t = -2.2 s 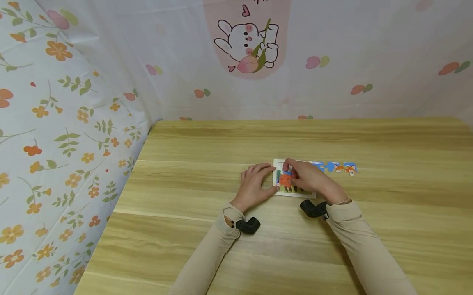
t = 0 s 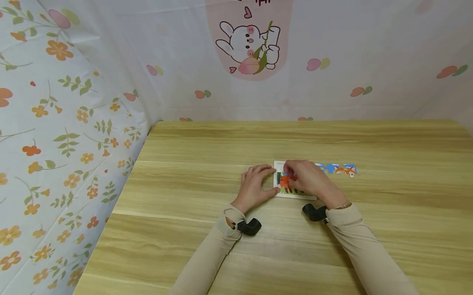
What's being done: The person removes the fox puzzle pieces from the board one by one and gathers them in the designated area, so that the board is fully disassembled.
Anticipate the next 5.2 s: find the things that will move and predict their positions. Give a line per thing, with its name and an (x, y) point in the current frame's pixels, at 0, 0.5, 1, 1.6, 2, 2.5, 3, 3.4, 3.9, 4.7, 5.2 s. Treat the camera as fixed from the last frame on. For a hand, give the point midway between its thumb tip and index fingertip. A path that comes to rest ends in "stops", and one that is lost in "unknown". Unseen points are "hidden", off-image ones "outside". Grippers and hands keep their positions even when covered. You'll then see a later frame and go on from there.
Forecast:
orange puzzle piece with green tree: (283, 178) (290, 174) (301, 174) (316, 175) (320, 175) (324, 176) (321, 178) stops
right hand: (291, 178) (298, 175) (309, 175) (323, 178) (327, 177) (332, 178) (330, 179) stops

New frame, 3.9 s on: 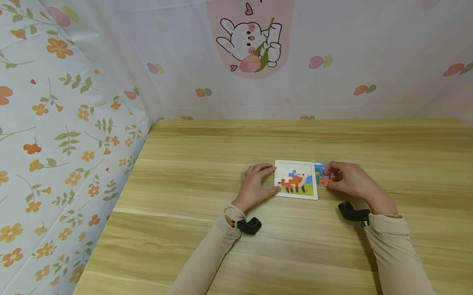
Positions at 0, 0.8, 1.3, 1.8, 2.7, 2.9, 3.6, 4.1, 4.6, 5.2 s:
right hand: (331, 182) (331, 182) (331, 181) (330, 181) (330, 182) (330, 182) (331, 175) (304, 179) stops

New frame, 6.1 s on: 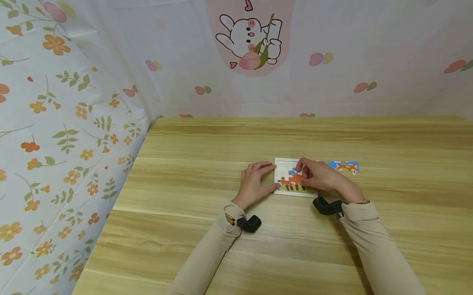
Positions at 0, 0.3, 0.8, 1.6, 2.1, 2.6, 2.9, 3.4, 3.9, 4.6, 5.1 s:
orange fox body puzzle piece: (296, 176) (296, 176) (296, 176) (296, 175) (296, 175) (296, 175) (296, 175) (300, 173) (304, 173) (319, 171) (329, 174)
right hand: (301, 178) (301, 178) (301, 178) (303, 178) (304, 178) (302, 178) (303, 178) (307, 176) (312, 175) (327, 174) (336, 175)

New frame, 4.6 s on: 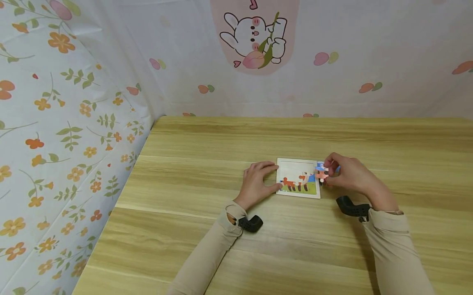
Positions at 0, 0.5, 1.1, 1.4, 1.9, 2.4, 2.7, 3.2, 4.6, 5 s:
orange fox body puzzle piece: (322, 172) (332, 175) (336, 177) (341, 179) (343, 181) (343, 182) (341, 182) (340, 181) hidden hidden
right hand: (330, 175) (339, 176) (344, 178) (347, 180) (349, 183) (348, 184) (348, 184) (348, 184) (329, 177) (318, 180)

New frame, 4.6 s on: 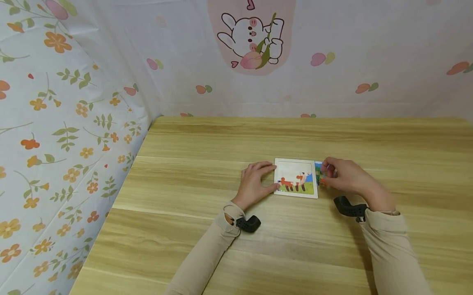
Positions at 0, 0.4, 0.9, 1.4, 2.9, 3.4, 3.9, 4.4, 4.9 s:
blue and white fox face puzzle piece: (307, 177) (307, 177) (307, 177) (306, 177) (307, 176) (308, 174) (307, 170) (316, 170) (327, 170)
right hand: (326, 177) (315, 180) (314, 181) (314, 180) (314, 179) (316, 178) (316, 173) (326, 172) (337, 173)

